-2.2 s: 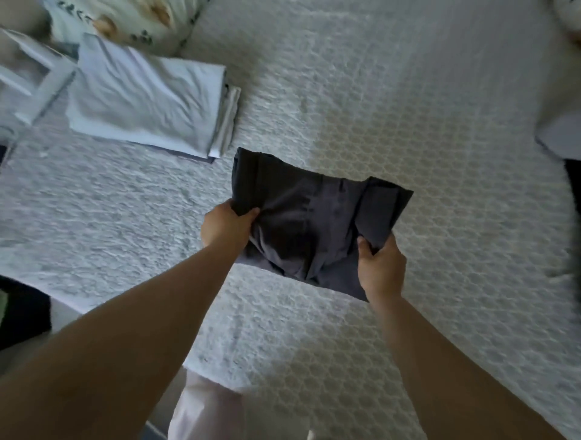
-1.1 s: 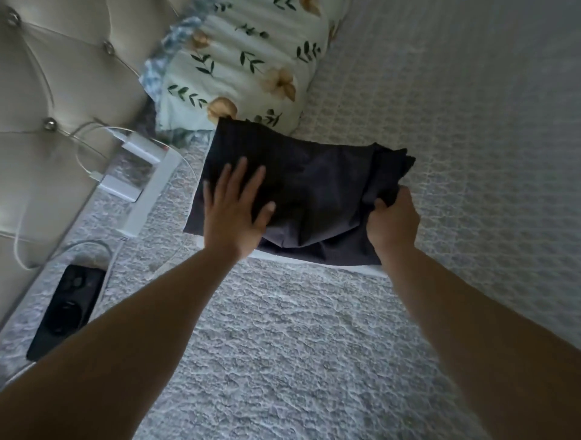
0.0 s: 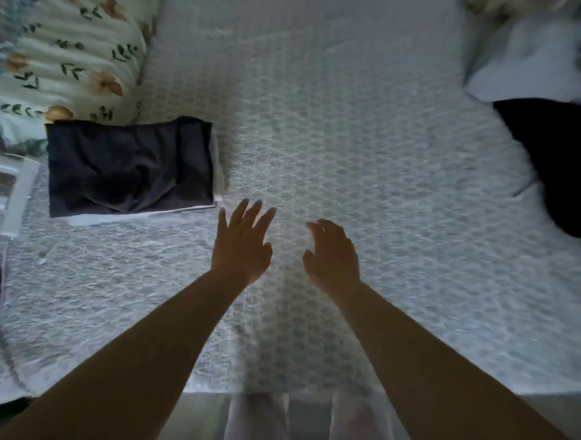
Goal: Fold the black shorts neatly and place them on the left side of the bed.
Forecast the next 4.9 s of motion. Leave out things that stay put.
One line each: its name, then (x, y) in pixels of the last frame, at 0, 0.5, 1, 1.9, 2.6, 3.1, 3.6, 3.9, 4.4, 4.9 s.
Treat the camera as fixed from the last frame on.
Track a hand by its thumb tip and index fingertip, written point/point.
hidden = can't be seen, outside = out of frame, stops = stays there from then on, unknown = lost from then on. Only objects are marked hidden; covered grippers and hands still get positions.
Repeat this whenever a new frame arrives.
left hand: (276, 236)/(278, 199) outside outside outside outside outside outside unknown
right hand: (312, 246)/(313, 216) outside outside outside outside outside outside outside unknown

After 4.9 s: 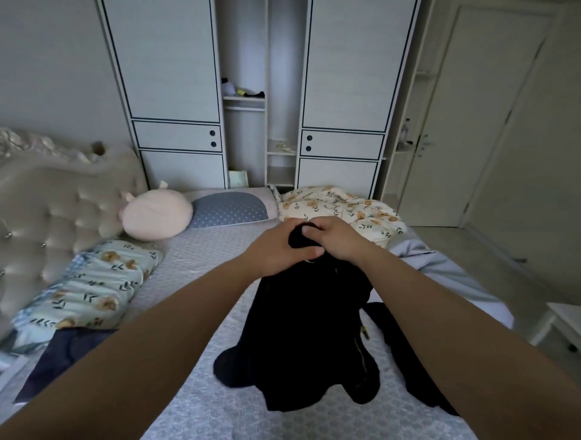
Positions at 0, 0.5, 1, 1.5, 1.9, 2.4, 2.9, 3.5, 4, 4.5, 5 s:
black drawstring shorts: (304, 327) (315, 329) (290, 305) (301, 288) (314, 284) (300, 286) (293, 298) (295, 317) (286, 314) (279, 325) (285, 321)
left hand: (323, 247)/(319, 227) (318, 215)/(327, 214) (321, 191)/(330, 191) (321, 150)/(329, 148) (300, 146)/(308, 141) (255, 161)/(258, 157) (242, 178)/(234, 191) (290, 199)/(290, 202) (299, 212)/(304, 211) (255, 220)/(259, 218) (230, 230)/(247, 223)
right hand: (302, 227)/(304, 239) (338, 241)/(334, 225) (341, 229)/(337, 224) (350, 217)/(356, 211) (369, 243)/(370, 247) (390, 227)/(388, 228) (375, 226)/(382, 236) (332, 238)/(318, 219) (313, 237)/(318, 239) (357, 217)/(337, 248) (363, 254)/(373, 255)

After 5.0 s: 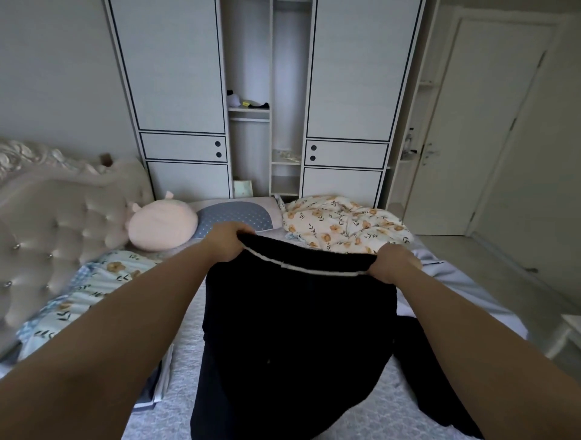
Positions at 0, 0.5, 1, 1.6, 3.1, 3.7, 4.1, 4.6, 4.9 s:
black drawstring shorts: (292, 336) (304, 310) (299, 326) (309, 333) (299, 319) (284, 329) (292, 310) (287, 318) (278, 318)
left hand: (237, 242)/(254, 235) (198, 250)/(205, 247) (211, 226)/(206, 224) (198, 239)/(196, 236) (210, 224)/(215, 223) (283, 204)/(287, 203) (285, 206)/(286, 201) (280, 210)/(287, 197) (277, 207)/(285, 195)
right hand: (372, 266)/(382, 268) (423, 246)/(420, 255) (401, 271)/(402, 270) (420, 251)/(410, 245) (411, 237)/(403, 241) (324, 204)/(314, 210) (328, 196)/(305, 207) (340, 244)/(343, 231) (334, 262)/(337, 255)

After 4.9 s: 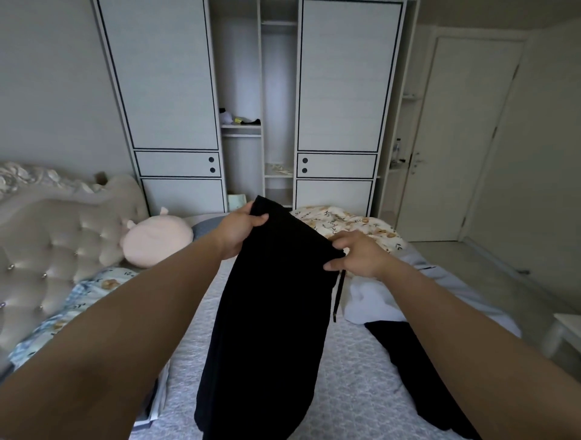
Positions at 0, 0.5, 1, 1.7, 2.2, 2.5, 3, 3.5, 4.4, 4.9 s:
black drawstring shorts: (271, 322) (281, 325) (306, 332) (345, 374) outside outside (296, 378) (298, 388) (296, 385) (306, 396)
left hand: (267, 217)/(274, 205) (257, 217)/(256, 193) (262, 231)/(261, 227) (270, 224)/(266, 213) (292, 381)/(284, 380) (279, 398)/(274, 403) (282, 366)/(269, 351) outside outside outside
right hand: (322, 267)/(326, 260) (322, 243)/(321, 224) (333, 243)/(344, 236) (376, 251)/(382, 239) (367, 398)/(364, 390) (356, 401)/(354, 403) (305, 370)/(313, 356) outside outside outside

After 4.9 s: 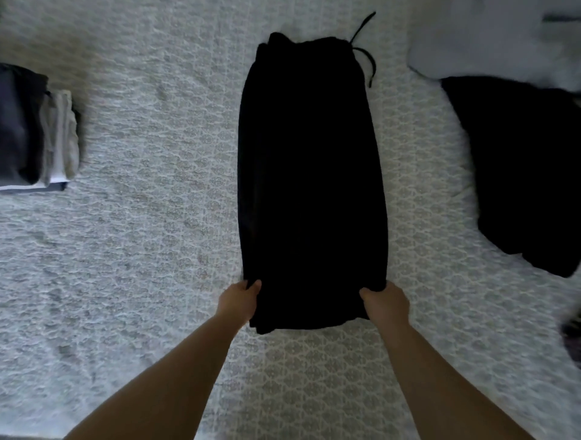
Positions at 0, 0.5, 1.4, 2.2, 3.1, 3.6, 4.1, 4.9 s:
black drawstring shorts: (313, 186) (313, 186) (309, 183) (311, 181) (324, 98) (311, 190) (312, 229) (311, 186)
left hand: (258, 280)/(257, 288) (247, 191)/(252, 198) (264, 280)/(241, 271) (243, 272)/(238, 275) (241, 150)/(256, 138) (222, 291)/(238, 281) (240, 371)/(246, 375) (249, 249)/(243, 259)
right hand: (364, 289)/(369, 297) (374, 220)/(370, 219) (357, 287)/(362, 286) (353, 278)/(362, 275) (411, 118)/(417, 94) (385, 292)/(374, 291) (390, 367)/(393, 376) (361, 258)/(368, 266)

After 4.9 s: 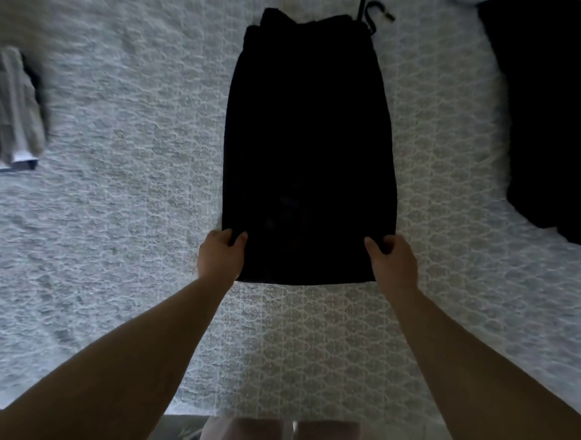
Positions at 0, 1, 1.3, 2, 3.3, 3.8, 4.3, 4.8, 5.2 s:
black drawstring shorts: (310, 154) (310, 157) (310, 158) (311, 167) (309, 222) (303, 220) (304, 217) (302, 212) (305, 216)
left hand: (242, 229)/(237, 238) (262, 257)/(242, 213) (289, 284)/(284, 228) (241, 269)/(260, 247) (255, 264)/(252, 263) (229, 253)/(231, 252) (246, 253)/(216, 230) (267, 265)/(250, 229) (313, 179)/(295, 138)
right hand: (366, 237)/(374, 245) (352, 251)/(360, 218) (325, 279)/(332, 232) (373, 268)/(352, 243) (375, 255)/(378, 266) (366, 242)/(369, 241) (366, 240)/(386, 226) (340, 265)/(349, 237) (373, 177)/(380, 168)

